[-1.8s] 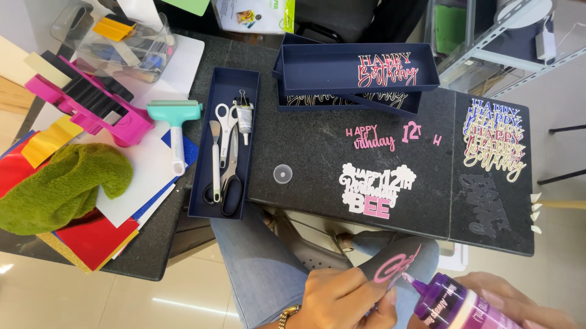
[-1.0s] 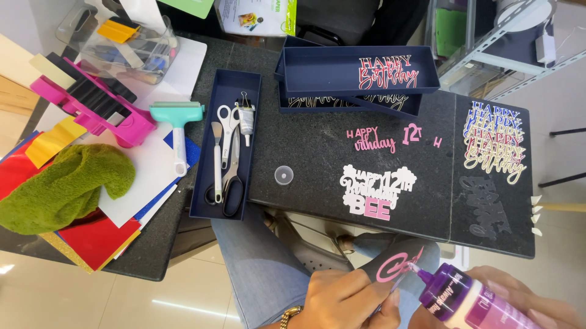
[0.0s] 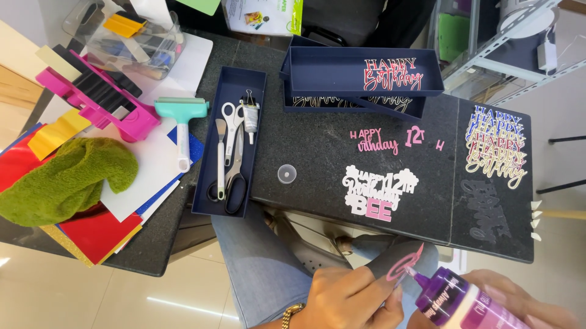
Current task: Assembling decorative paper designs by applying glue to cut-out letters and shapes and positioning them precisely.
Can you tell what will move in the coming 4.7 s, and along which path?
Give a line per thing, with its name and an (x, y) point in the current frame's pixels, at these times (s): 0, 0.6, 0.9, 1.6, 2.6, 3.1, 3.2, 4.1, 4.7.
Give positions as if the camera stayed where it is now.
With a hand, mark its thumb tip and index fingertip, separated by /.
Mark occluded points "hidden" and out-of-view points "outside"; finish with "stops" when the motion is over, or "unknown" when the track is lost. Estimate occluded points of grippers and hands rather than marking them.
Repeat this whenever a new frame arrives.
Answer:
purple glue bottle: (469, 305) (463, 307) (471, 308) (486, 304) (483, 300) (484, 303) (483, 305) (471, 312) (460, 312)
left hand: (391, 284)/(384, 295) (387, 282)/(382, 294) (386, 282)/(382, 293) (380, 283)/(383, 293) (380, 286)/(384, 294) (393, 290)/(385, 295) (389, 287)/(383, 298) (379, 287)/(382, 292) (389, 291)/(389, 290)
right hand: (496, 321)/(471, 280) (490, 313)/(465, 282) (500, 309)/(466, 281) (489, 295)/(474, 273) (492, 291)/(473, 266) (490, 292)/(469, 270) (492, 286)/(471, 275) outside/(482, 289) outside/(469, 290)

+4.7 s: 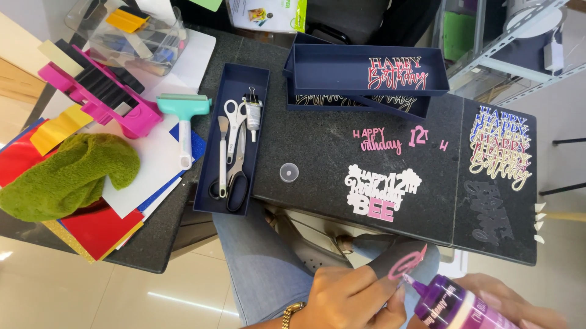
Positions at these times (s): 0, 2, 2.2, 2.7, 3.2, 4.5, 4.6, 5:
purple glue bottle: (463, 310) (544, 303) (549, 285) (532, 292) (519, 282) (525, 284) (525, 283) (509, 270)
pink cut-out letter piece: (407, 264) (401, 249) (401, 247) (406, 256) (408, 255) (413, 258) (410, 252) (410, 251)
left hand: (395, 286)/(395, 285) (391, 276)/(386, 288) (391, 274)/(385, 284) (377, 279)/(366, 293) (375, 274)/(365, 296) stops
right hand: outside/(473, 288) (544, 319)/(576, 307) (548, 271)/(542, 251) outside/(560, 260) (570, 271)/(540, 317) (544, 278)/(554, 293) (526, 318)/(551, 272) (462, 317)/(464, 291)

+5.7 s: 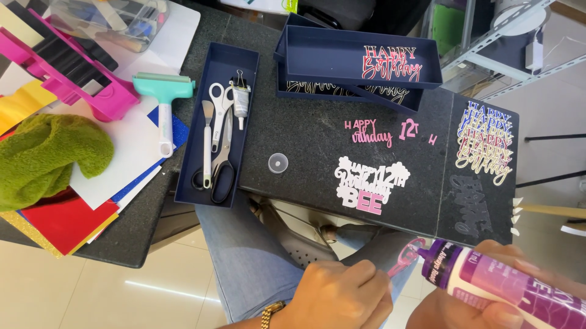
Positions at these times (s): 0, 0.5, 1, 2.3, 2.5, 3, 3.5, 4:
purple glue bottle: (502, 281) (512, 281) (513, 280) (519, 295) (508, 293) (501, 288) (505, 295) (503, 289)
right hand: (482, 260)/(472, 267) (556, 263)/(540, 314) (543, 265)/(522, 297) (534, 272)/(542, 322) (541, 281)/(526, 327) (530, 275)/(507, 323) (540, 273)/(518, 324) (531, 267)/(508, 320)

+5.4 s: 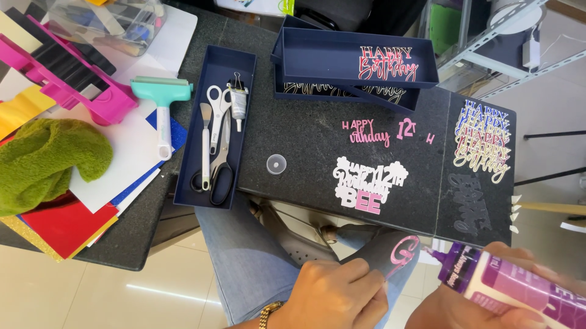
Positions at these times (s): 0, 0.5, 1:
purple glue bottle: (511, 286) (501, 280) (480, 198)
pink cut-out letter piece: (403, 254) (401, 253) (337, 235)
left hand: (366, 280)/(359, 297) (364, 282)/(357, 299) (321, 268)/(322, 279)
right hand: (543, 268)/(535, 320) (526, 273)/(501, 298) (459, 206)/(457, 193)

